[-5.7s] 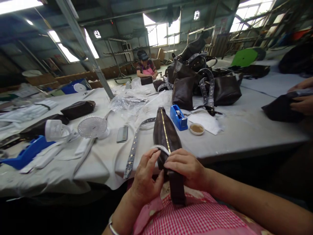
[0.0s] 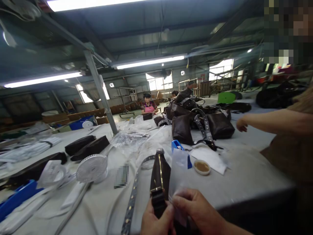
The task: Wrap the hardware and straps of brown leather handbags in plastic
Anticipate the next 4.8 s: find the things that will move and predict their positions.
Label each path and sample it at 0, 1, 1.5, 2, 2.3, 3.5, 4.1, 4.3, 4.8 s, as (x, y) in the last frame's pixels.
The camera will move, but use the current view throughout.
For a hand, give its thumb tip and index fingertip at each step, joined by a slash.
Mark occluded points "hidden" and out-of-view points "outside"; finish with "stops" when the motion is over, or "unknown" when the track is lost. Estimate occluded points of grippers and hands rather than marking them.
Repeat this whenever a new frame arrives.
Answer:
brown leather handbag with studded strap: (160, 178) (163, 184) (163, 182) (162, 182) (162, 183) (159, 189) stops
clear plastic sleeve: (179, 171) (181, 173) (182, 172) (178, 183) (179, 186) (177, 193) (176, 195) (175, 195) (176, 201)
left hand: (173, 203)/(168, 199) (180, 212)/(183, 205) (176, 206)/(180, 207) (178, 209)/(182, 210) (184, 213)/(186, 208) (178, 213)/(186, 221) stops
right hand: (173, 198)/(175, 208) (180, 175)/(183, 181) (181, 174)/(183, 180) (179, 175)/(181, 182) (179, 177)/(183, 184) (176, 185)/(178, 193) (175, 189)/(175, 195) (174, 191)/(176, 199) (172, 205)/(177, 218)

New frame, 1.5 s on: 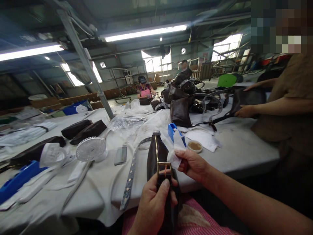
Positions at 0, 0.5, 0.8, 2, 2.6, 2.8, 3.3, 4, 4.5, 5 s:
brown leather handbag with studded strap: (158, 159) (157, 158) (157, 160) (154, 164) (154, 165) (153, 163) (155, 165) (157, 167) (157, 166) (156, 163)
clear plastic sleeve: (176, 150) (172, 159) (172, 162) (170, 167) (170, 169) (169, 169) (169, 174) (172, 170) (172, 167) (170, 160)
left hand: (169, 178)/(173, 178) (171, 180)/(175, 180) (176, 183)/(178, 179) (170, 182)/(177, 188) stops
right hand: (175, 152)/(177, 157) (174, 152)/(174, 158) (173, 154)/(176, 160) (170, 161)/(172, 167) (168, 164)/(169, 169) (168, 166)/(169, 172) (165, 176)/(169, 186) (171, 173)/(176, 182) (170, 168)/(176, 179) (168, 175)/(168, 177)

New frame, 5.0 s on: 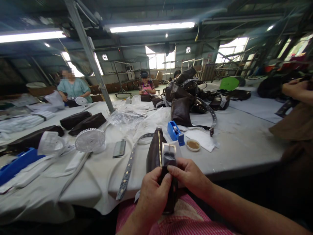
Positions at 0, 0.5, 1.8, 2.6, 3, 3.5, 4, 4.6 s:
brown leather handbag with studded strap: (157, 156) (157, 156) (156, 151) (161, 157) (163, 159) (164, 157) stops
clear plastic sleeve: (170, 154) (165, 156) (166, 162) (188, 188) (186, 223) (189, 225) (188, 224) (190, 216)
left hand: (173, 173)/(173, 179) (170, 173)/(170, 183) (168, 179)/(169, 177) (172, 185)/(167, 181) (168, 191)/(169, 190) (169, 190)/(169, 195) (166, 187)/(167, 193) (174, 195)/(173, 179)
right hand: (168, 168)/(167, 170) (172, 168)/(168, 170) (174, 183)/(169, 183) (185, 191)/(179, 186) outside/(180, 233) outside (194, 233)/(183, 232) (177, 188)/(173, 184)

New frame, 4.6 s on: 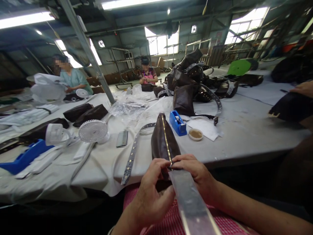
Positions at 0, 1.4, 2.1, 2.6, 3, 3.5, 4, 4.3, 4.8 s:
brown leather handbag with studded strap: (165, 145) (162, 149) (169, 143) (171, 144) (173, 148) (163, 152) (164, 154) (162, 154) (161, 152)
clear plastic sleeve: (190, 202) (174, 164) stops
left hand: (174, 183)/(173, 168) (136, 155)/(132, 156) (134, 57)/(132, 59) (149, 92)/(146, 96) (153, 113)/(154, 116) (143, 120)/(142, 121) (146, 132)/(148, 141) (143, 133)/(144, 137) (145, 142)/(146, 143)
right hand: (177, 176)/(173, 172) (178, 151)/(173, 156) (190, 144)/(185, 148) (184, 136)/(177, 138) (156, 141)/(158, 149) (168, 125)/(163, 145) (154, 139)/(147, 138) (154, 138)/(142, 140) (156, 140)/(147, 141)

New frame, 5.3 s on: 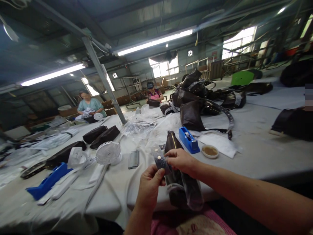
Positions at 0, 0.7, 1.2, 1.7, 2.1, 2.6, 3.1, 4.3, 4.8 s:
left hand: (163, 169)/(163, 171) (162, 169)/(162, 165) (163, 167)/(161, 165) (160, 164)/(162, 166) (159, 149)/(162, 160) (166, 159)/(167, 162) (160, 156)/(162, 161) (170, 164)/(172, 165) (168, 151)/(169, 153)
right hand: (165, 161)/(162, 159) (168, 162)/(164, 156) (159, 137)/(162, 141) (165, 116)/(170, 120) (169, 155)/(178, 160) (169, 158)/(168, 160) (169, 164)/(167, 167) (168, 151)/(172, 156) (170, 155)/(173, 158)

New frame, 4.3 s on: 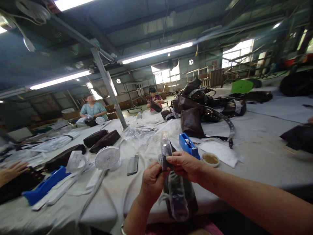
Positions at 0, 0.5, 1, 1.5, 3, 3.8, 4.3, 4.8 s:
brown leather handbag with studded strap: (176, 183) (177, 179) (177, 175) (177, 171) (178, 191) (156, 190) (154, 191) (154, 193)
clear plastic sleeve: (178, 196) (178, 196) (178, 196) (178, 196) (163, 204) (176, 212) (177, 207) (174, 210)
left hand: (169, 171)/(171, 172) (167, 158)/(169, 160) (164, 150)/(165, 159) (170, 156)/(170, 155) (160, 192)/(161, 195) (167, 212)/(166, 211) (167, 215)/(169, 203) (167, 214)/(170, 211)
right hand: (167, 158)/(171, 163) (169, 162)/(173, 166) (167, 158)/(172, 161) (169, 143)/(174, 149) (170, 153)/(171, 155) (170, 204)/(174, 210) (169, 204)/(173, 211) (175, 201)/(178, 206)

